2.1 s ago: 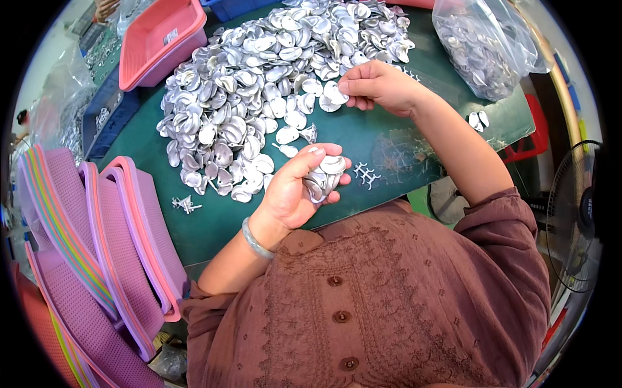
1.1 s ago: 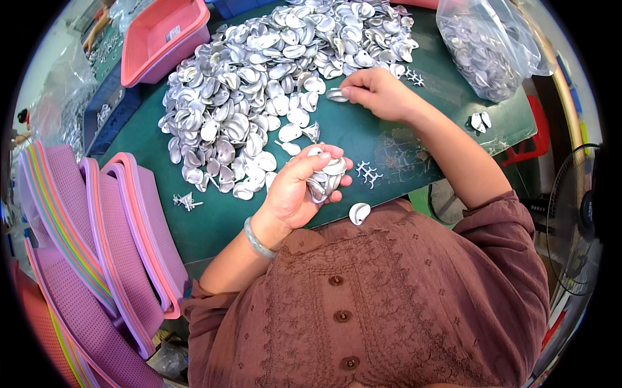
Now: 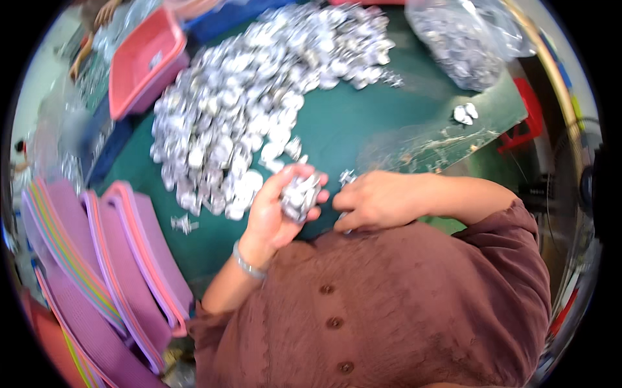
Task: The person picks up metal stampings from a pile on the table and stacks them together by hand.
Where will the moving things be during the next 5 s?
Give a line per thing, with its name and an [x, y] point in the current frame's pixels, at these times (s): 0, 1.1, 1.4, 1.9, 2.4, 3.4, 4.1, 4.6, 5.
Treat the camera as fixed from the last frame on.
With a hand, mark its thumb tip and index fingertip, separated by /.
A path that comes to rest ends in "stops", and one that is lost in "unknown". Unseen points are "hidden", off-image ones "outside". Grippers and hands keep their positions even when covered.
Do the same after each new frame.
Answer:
left hand: [285, 168]/[306, 171] outside outside/[273, 3] [222, 150]/[235, 139] [228, 165]/[239, 154] [230, 160]/[269, 151] [231, 164]/[264, 153] [239, 156]/[273, 145] [241, 160]/[267, 153]
right hand: [363, 229]/[349, 226] [490, 11]/[483, 1] [400, 46]/[394, 35] [305, 156]/[285, 145] [306, 148]/[297, 137] [280, 159]/[278, 151] [288, 119]/[289, 121] [287, 136]/[282, 135] [293, 121]/[298, 108]

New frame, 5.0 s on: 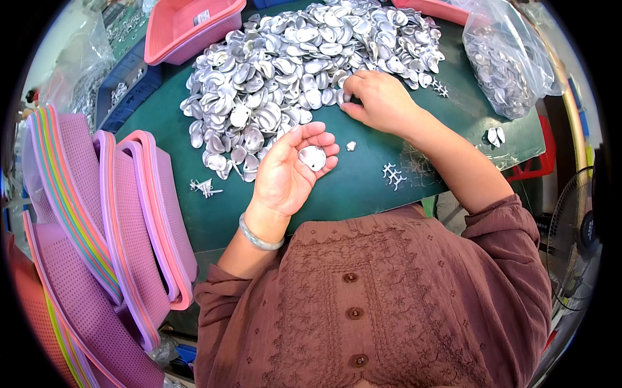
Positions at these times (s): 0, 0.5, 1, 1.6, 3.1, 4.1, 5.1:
second stack of silver stampings: [312, 158] [314, 158] [327, 151] [325, 155] [324, 155] [323, 153] [317, 151]
oval silver stamping: hidden [348, 90] [333, 135] hidden hidden hidden hidden
left hand: [293, 129]/[321, 128] [297, 129]/[324, 126] [303, 120]/[336, 121] [322, 140]/[333, 123] [313, 132]/[330, 119] [296, 121]/[331, 122] [300, 125]/[323, 120]
right hand: [347, 104]/[354, 94] [357, 88]/[361, 91] [353, 93]/[350, 90] [357, 90]/[359, 86] [345, 83]/[351, 76] [358, 77]/[355, 68] [326, 53]/[328, 59]

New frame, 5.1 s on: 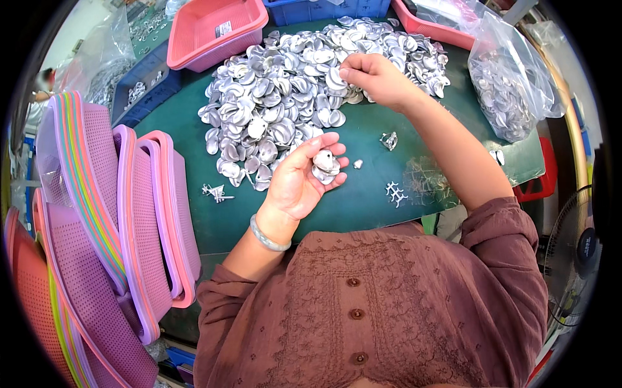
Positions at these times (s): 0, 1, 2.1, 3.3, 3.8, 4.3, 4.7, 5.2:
left hand: [312, 142]/[333, 138] [307, 143]/[334, 133] [319, 146]/[336, 135] [324, 138]/[341, 135] [318, 144]/[333, 135] [307, 125]/[336, 123] [327, 141]/[340, 135] unknown
right hand: [340, 75]/[340, 81] [345, 87]/[347, 81] [347, 72]/[356, 66] [343, 65]/[342, 56] [336, 52]/[337, 52] [346, 112]/[340, 115] [343, 60]/[339, 56] [319, 59]/[317, 52]

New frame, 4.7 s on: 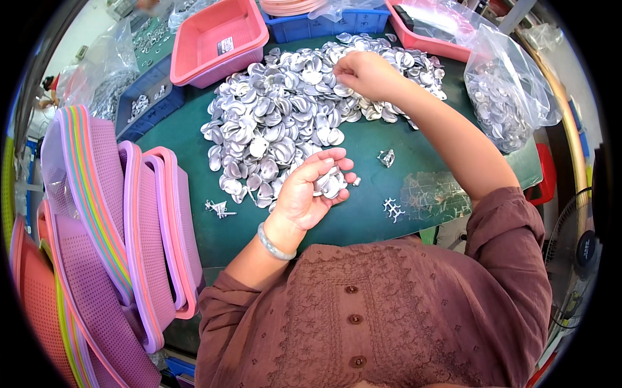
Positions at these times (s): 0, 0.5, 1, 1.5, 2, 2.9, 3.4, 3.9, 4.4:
right hand: [343, 78]/[339, 74] [320, 77]/[318, 69] [335, 116]/[331, 110] [353, 110]/[345, 103] [320, 87]/[318, 82] [347, 188]/[336, 177] [346, 86]/[345, 81] [328, 91]/[333, 85] [334, 73]/[338, 76]

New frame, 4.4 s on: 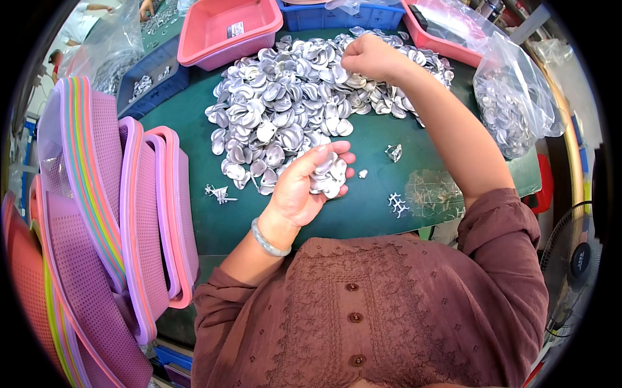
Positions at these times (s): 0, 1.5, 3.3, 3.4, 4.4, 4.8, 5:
third stack of silver stampings: hidden hidden hidden hidden [393, 92] [372, 121] [353, 156]
left hand: [320, 148]/[344, 148] [333, 154]/[348, 146] [530, 54]/[517, 50] [525, 48]/[515, 47] [338, 124]/[355, 123] [335, 127]/[358, 128] [322, 125]/[359, 129]
right hand: [345, 64]/[349, 68] [358, 84]/[357, 83] [488, 172]/[492, 167] [486, 170]/[489, 165] [402, 98]/[399, 101] [383, 126]/[380, 127] [377, 141]/[374, 135]

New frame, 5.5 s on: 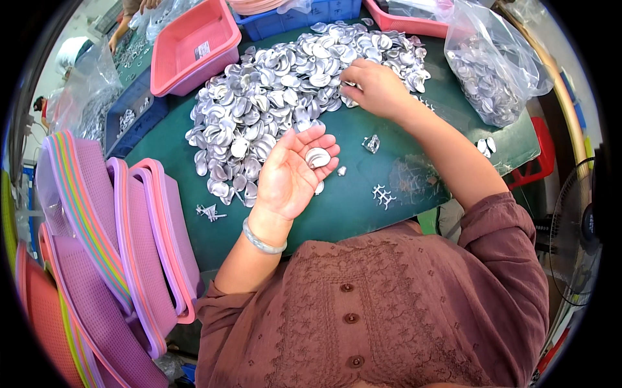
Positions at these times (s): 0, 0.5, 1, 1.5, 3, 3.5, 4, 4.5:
third stack of silver stampings: [317, 157] [316, 152] [324, 151] [323, 148] [316, 143] [315, 148] [319, 147] [314, 153]
oval silver stamping: hidden hidden [333, 106] [323, 146] hidden hidden hidden hidden
left hand: [286, 131]/[322, 130] [292, 125]/[323, 126] [299, 123]/[331, 123] [296, 124]/[329, 122] [291, 124]/[322, 119] [298, 129]/[322, 120] [290, 122]/[325, 119] [295, 127]/[323, 126]
right hand: [347, 89]/[348, 80] [347, 74]/[348, 75] [343, 94]/[344, 103] [342, 86]/[341, 81] [323, 77]/[323, 70] [312, 64]/[317, 66] [323, 114]/[324, 114] [300, 84]/[307, 78]

